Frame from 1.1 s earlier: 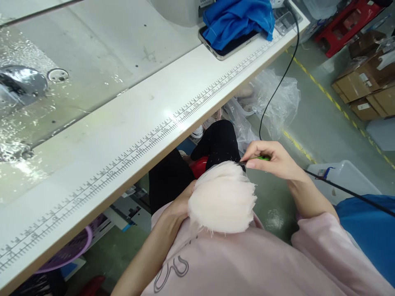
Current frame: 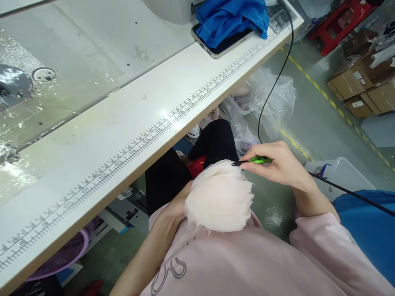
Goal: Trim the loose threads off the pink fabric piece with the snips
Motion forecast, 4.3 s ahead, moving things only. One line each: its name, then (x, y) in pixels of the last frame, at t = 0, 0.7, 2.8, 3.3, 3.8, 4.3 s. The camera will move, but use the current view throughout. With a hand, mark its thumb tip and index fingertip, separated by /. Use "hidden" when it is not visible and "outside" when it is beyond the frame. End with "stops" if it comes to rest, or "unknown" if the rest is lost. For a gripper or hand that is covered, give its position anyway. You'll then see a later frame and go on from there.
green and black thread snips: (253, 161) (257, 163) (253, 165) (249, 172) (252, 172) (247, 175)
right hand: (242, 167)/(244, 166) (246, 170)/(248, 165) (244, 166)/(243, 161) (238, 177)/(241, 169) (242, 176)/(244, 170) (241, 182)/(243, 175)

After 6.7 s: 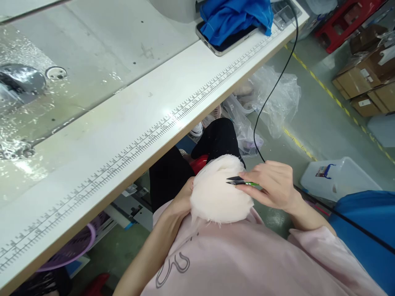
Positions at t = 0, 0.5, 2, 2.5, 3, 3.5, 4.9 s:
green and black thread snips: (245, 183) (247, 179) (249, 177) (245, 178) (246, 178) (254, 171) (240, 156)
left hand: (218, 200)/(210, 197) (219, 200)/(210, 197) (218, 198)/(212, 195) (219, 198)/(212, 195) (218, 199)/(212, 195) (217, 198)/(210, 195) (215, 192)/(212, 186)
right hand: (238, 185)/(243, 178) (240, 183)/(245, 175) (242, 180)/(245, 174) (238, 182)/(241, 177) (237, 181)/(242, 177) (239, 180)/(240, 168) (227, 162)/(231, 166)

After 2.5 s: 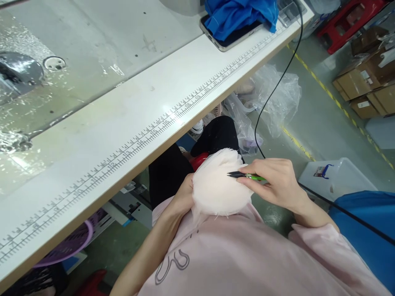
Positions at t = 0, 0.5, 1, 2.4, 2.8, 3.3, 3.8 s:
green and black thread snips: (247, 176) (248, 176) (256, 169) (242, 154) (260, 160) (249, 175) (261, 167)
left hand: (220, 196)/(213, 192) (219, 196)/(213, 192) (218, 195)/(211, 192) (216, 189)/(212, 184) (215, 188)/(210, 180) (215, 186)/(212, 179) (215, 192)/(209, 179)
right hand: (240, 179)/(243, 175) (239, 178)/(243, 175) (241, 177)/(242, 165) (229, 159)/(233, 164) (249, 165)/(250, 158) (246, 169)/(240, 173) (251, 176)/(247, 164)

